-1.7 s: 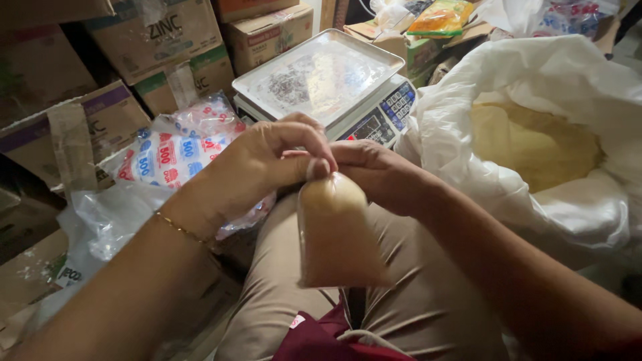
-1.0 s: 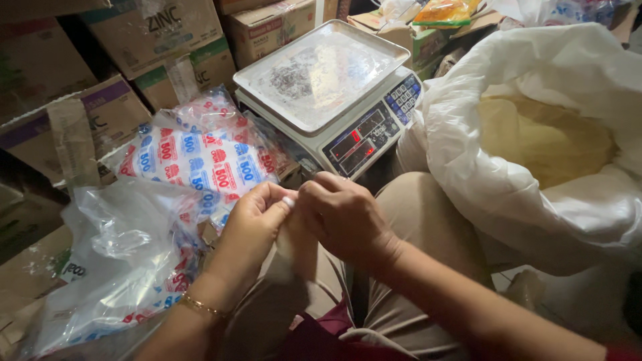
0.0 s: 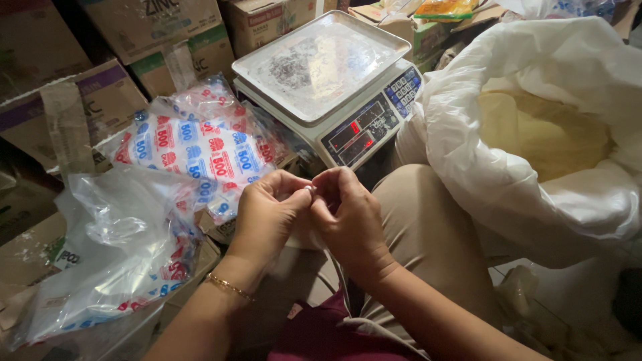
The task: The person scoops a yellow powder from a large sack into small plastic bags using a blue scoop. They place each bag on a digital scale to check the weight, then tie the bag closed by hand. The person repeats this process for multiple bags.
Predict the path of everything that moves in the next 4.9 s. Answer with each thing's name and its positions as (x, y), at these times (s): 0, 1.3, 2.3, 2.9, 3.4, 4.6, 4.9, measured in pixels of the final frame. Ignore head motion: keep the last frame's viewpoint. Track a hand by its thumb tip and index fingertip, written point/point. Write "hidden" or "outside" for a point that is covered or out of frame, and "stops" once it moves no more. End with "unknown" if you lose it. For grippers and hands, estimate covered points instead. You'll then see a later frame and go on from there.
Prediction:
left hand: (310, 191)/(311, 188) (307, 190)/(300, 174) (302, 195)/(307, 198) (320, 206)/(311, 187) (317, 199)/(312, 190) (314, 199)/(309, 195) (305, 198)/(307, 197)
right hand: (315, 194)/(320, 182) (312, 198)/(321, 190) (307, 183)/(312, 197) (319, 180)/(316, 195) (330, 184)/(331, 194) (319, 178)/(319, 193) (321, 177)/(318, 193)

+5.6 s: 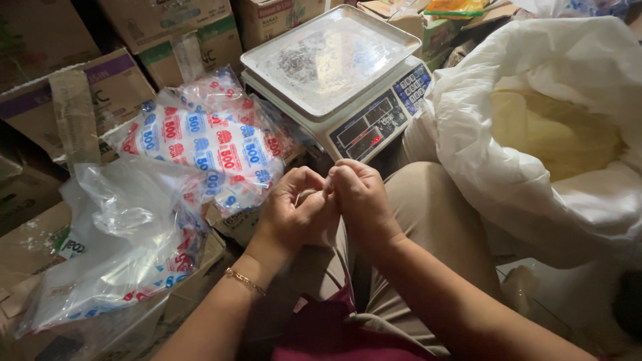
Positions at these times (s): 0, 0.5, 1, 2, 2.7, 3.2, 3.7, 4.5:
small plastic bag of yellow powder: (321, 219) (317, 205) (403, 206) outside hidden hidden hidden hidden
left hand: (319, 194)/(323, 190) (341, 218)/(309, 184) (374, 188)/(380, 183) (628, 296)/outside (641, 334)/outside (560, 259)/(596, 240) (315, 191)/(323, 177) (269, 168)/(255, 141)
right hand: (333, 171)/(328, 184) (342, 167)/(328, 176) (409, 210)/(392, 186) (641, 322)/(609, 307) outside/(628, 358) (622, 272)/(628, 257) (457, 209)/(453, 196) (375, 206)/(366, 201)

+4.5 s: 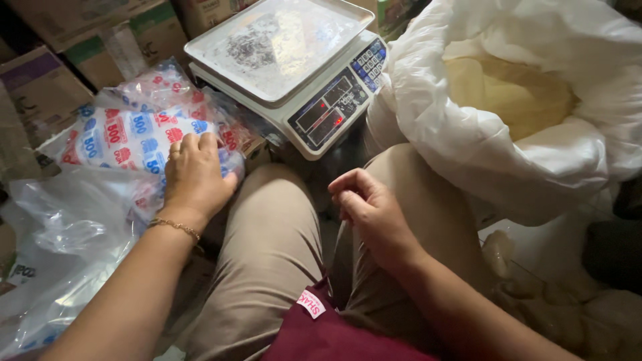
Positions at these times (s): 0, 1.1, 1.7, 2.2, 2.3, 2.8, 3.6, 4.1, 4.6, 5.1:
small clear plastic bag: hidden hidden hidden hidden hidden (198, 131) (286, 152) (321, 189) (352, 163) (353, 164)
left hand: (230, 169)/(211, 143) (209, 163)/(214, 137) (211, 146)/(203, 156) (212, 151)/(206, 148) (208, 149)/(202, 148) (190, 107)/(187, 113) (280, 144)/(284, 150) (329, 130)/(326, 150) (341, 136)/(330, 141) (341, 140)/(354, 140)
right hand: (341, 194)/(331, 190) (333, 206)/(323, 202) (332, 206)/(323, 204) (332, 207)/(323, 204) (331, 207)/(322, 204) (333, 199)/(324, 194) (299, 146)/(298, 152) (327, 161)/(330, 153) (376, 148)/(384, 139) (381, 139)/(370, 145)

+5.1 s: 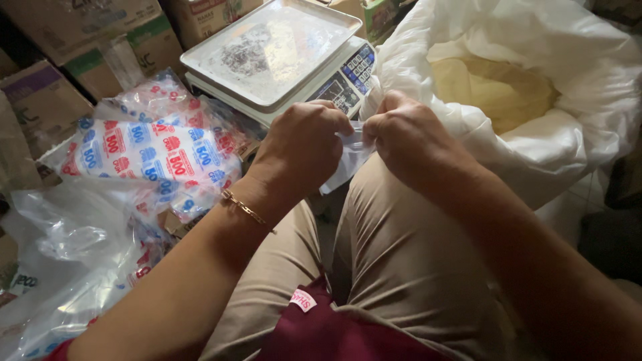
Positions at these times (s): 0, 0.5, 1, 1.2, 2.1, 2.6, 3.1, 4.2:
small clear plastic bag: (348, 158) (347, 148) (359, 130) (354, 128) (362, 117) (358, 111) (374, 58) (452, 86)
translucent plastic scoop cup: (449, 80) (449, 80) (449, 80) (452, 74) (484, 85) (457, 91) (454, 66) (580, 42)
left hand: (336, 136)/(348, 135) (336, 102)/(347, 110) (347, 87)/(358, 91) (347, 90)/(354, 96) (354, 88)/(359, 86) (347, 83)/(352, 75) (341, 19)/(352, 11) (478, 54)/(485, 52)
right hand: (374, 135)/(364, 141) (444, 96)/(430, 88) (464, 79)/(468, 57) (439, 77)/(449, 48) (482, 94)/(522, 60) (453, 108)/(475, 87) (442, 83)/(436, 82) (611, 64)/(634, 24)

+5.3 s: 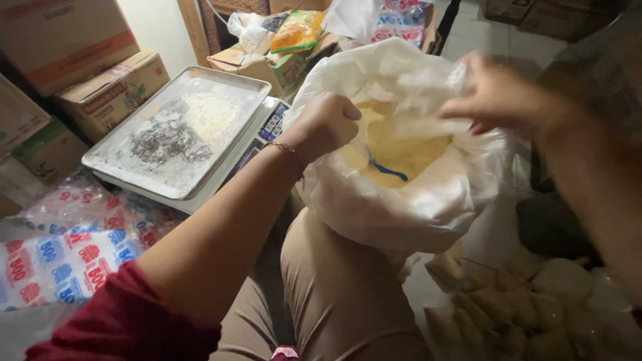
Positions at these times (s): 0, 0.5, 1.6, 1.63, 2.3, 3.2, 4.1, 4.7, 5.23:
small clear plastic bag: (355, 148) (346, 159) (357, 153) (357, 153) (362, 145) (388, 101) (390, 117) (388, 110) (284, 114)
translucent plastic scoop cup: (429, 103) (379, 139) (419, 91) (419, 91) (419, 117) hidden hidden hidden hidden
left hand: (351, 125)/(356, 119) (350, 133)/(357, 119) (355, 120)/(356, 124) (355, 121)/(356, 125) (359, 118)/(362, 109) (358, 115)/(377, 129) (363, 114)/(381, 122) (378, 92)/(376, 60) (264, 154)/(240, 112)
right hand: (439, 117)/(463, 69) (380, 159)/(393, 135) (449, 102)/(449, 40) (450, 103)/(451, 40) (437, 135)/(461, 78) (417, 25)/(409, 31) (419, 33)/(413, 40) (417, 47)/(418, 61) (330, 8)/(342, 26)

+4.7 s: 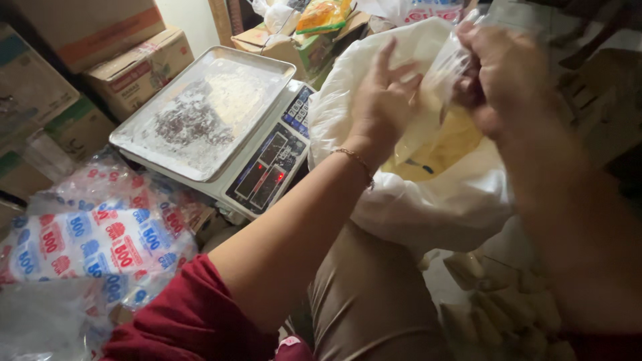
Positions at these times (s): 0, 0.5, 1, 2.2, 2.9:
small clear plastic bag: (433, 100) (332, 96) (197, 99) (190, 135) (201, 135)
left hand: (412, 80)/(413, 44) (287, 141)/(264, 94) (211, 205)/(200, 180) (191, 215)/(182, 193) (198, 215)/(190, 194)
right hand: (463, 30)/(464, 45) outside/(382, 2) (221, 21)/(231, 35) (233, 103)/(237, 114) (234, 85)/(246, 72)

